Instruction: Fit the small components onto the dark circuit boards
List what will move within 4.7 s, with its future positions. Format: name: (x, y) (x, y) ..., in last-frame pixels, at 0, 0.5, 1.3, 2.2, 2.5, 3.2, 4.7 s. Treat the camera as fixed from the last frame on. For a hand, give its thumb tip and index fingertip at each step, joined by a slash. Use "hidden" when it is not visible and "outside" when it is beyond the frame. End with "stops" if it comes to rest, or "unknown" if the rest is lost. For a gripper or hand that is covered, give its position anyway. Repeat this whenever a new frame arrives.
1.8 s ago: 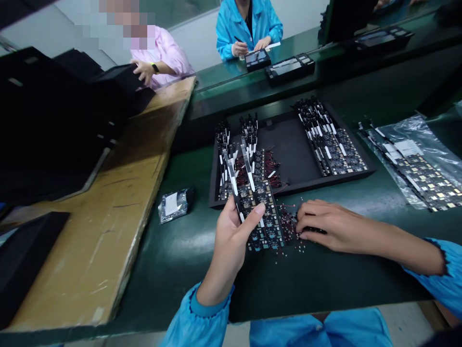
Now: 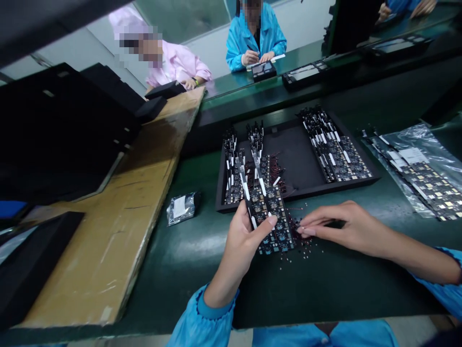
dark circuit board strip with ribbon cables: (258, 217) (269, 222) (270, 220) (273, 219) (272, 219) (261, 212) (252, 207)
dark circuit board strip with ribbon cables: (277, 215) (289, 220) (290, 219) (292, 218) (292, 218) (281, 211) (271, 204)
left hand: (276, 217)/(265, 194) (287, 226)/(275, 202) (289, 226)/(278, 204) (292, 227)/(281, 206) (293, 228)/(281, 206) (283, 221)/(270, 201) (273, 213)/(261, 192)
right hand: (310, 233)/(299, 229) (307, 233)/(305, 235) (305, 231)/(305, 235) (308, 234)/(303, 236) (305, 232)/(303, 235) (312, 217)/(310, 228) (313, 231)/(300, 233)

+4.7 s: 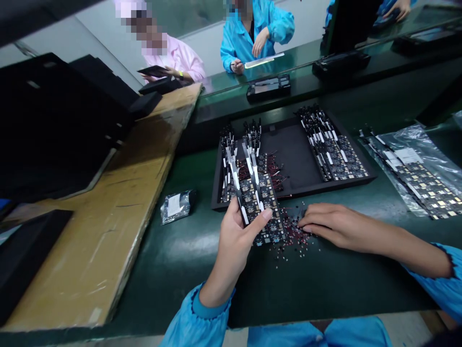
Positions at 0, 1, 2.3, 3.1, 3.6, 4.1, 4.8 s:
dark circuit board strip with ribbon cables: (248, 205) (260, 208) (269, 210) (269, 208) (252, 198) (248, 196) (247, 195)
dark circuit board strip with ribbon cables: (268, 202) (280, 207) (289, 210) (291, 208) (272, 196) (267, 193) (266, 194)
left hand: (269, 212)/(257, 190) (283, 226)/(268, 198) (289, 229)/(274, 197) (292, 231)/(279, 203) (277, 222)/(262, 194) (273, 216)/(256, 190) (267, 211)/(255, 188)
right hand: (309, 230)/(296, 232) (309, 234)/(297, 235) (302, 233)/(300, 237) (300, 232)/(300, 236) (312, 210)/(309, 221) (306, 227)/(302, 224) (302, 230)/(300, 232)

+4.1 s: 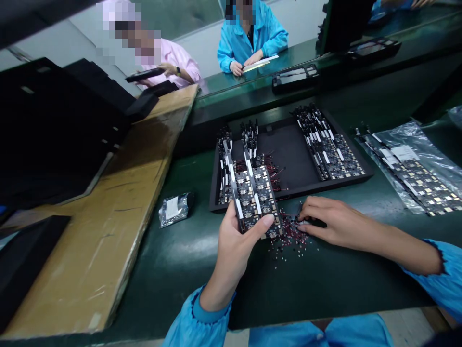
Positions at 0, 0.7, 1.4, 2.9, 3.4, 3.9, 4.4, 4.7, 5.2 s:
dark circuit board strip with ribbon cables: (245, 197) (244, 196) (253, 198) (263, 204) (263, 203) (264, 203) (256, 199) (257, 200) (259, 202)
dark circuit board strip with ribbon cables: (264, 194) (263, 194) (273, 196) (283, 203) (282, 203) (283, 202) (274, 197) (276, 198) (278, 200)
left hand: (270, 217)/(253, 190) (264, 212)/(252, 188) (279, 225)/(262, 198) (288, 230)/(274, 207) (287, 229)/(273, 207) (286, 230)/(274, 203) (279, 223)/(265, 199) (281, 224)/(267, 201) (283, 227)/(269, 205)
right hand: (304, 227)/(300, 223) (300, 230)/(297, 232) (301, 234)/(297, 239) (306, 239)/(297, 243) (305, 238)/(296, 240) (300, 235)/(296, 239) (301, 236)/(297, 237) (301, 234)/(298, 237) (306, 251)/(305, 260)

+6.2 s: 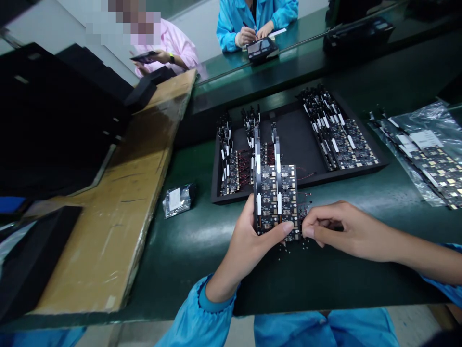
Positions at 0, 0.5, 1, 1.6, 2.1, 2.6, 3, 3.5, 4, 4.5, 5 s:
right hand: (306, 233)/(310, 243) (306, 236)/(310, 244) (307, 238)/(311, 247) (306, 235)/(308, 243) (305, 234)/(309, 244) (307, 234)/(310, 244) (307, 234)/(309, 242) (306, 233)/(311, 242) (307, 234)/(310, 242) (305, 236)/(305, 241) (304, 233)/(302, 235)

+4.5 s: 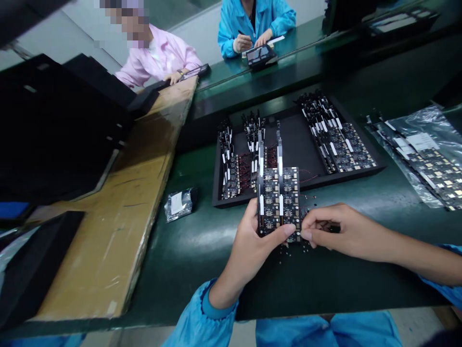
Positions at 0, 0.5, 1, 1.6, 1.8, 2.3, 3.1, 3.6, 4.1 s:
dark circuit board strip with ribbon cables: (269, 198) (266, 198) (267, 198) (287, 211) (290, 212) (285, 249) (286, 246) (278, 238) (284, 242)
dark circuit board strip with ribbon cables: (289, 198) (287, 196) (288, 196) (310, 213) (313, 215) (306, 251) (308, 246) (302, 235) (307, 239)
left hand: (293, 228)/(279, 204) (293, 230)/(278, 201) (294, 228)/(279, 202) (308, 249)/(297, 206) (311, 252)/(303, 208) (283, 217)/(285, 225) (282, 212)/(288, 210) (266, 206)/(272, 191) (271, 205)/(283, 195)
right hand: (305, 238)/(306, 243) (304, 235)/(303, 238) (303, 229)/(303, 237) (320, 196)/(310, 171) (316, 207)/(306, 193) (301, 232)/(299, 228) (305, 216)/(298, 202) unknown

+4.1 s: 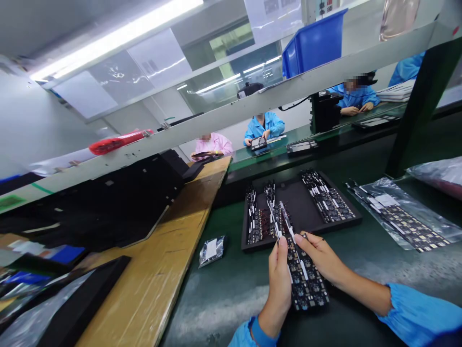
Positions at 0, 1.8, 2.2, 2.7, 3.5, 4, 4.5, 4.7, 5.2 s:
dark circuit board strip with ribbon cables: (295, 271) (296, 252) (289, 247) (288, 250) (292, 254) (289, 256) (286, 258) (288, 257) (291, 255)
dark circuit board strip with ribbon cables: (311, 268) (312, 251) (303, 244) (303, 247) (305, 252) (305, 248) (312, 196) (297, 197) (299, 207)
right hand: (296, 243)/(295, 249) (304, 224)/(300, 233) (294, 242)/(291, 249) (294, 245)/(293, 255) (299, 234)/(291, 240) (298, 239)/(305, 247) (312, 189)/(314, 198) (294, 189)/(295, 187) (299, 208)/(295, 199)

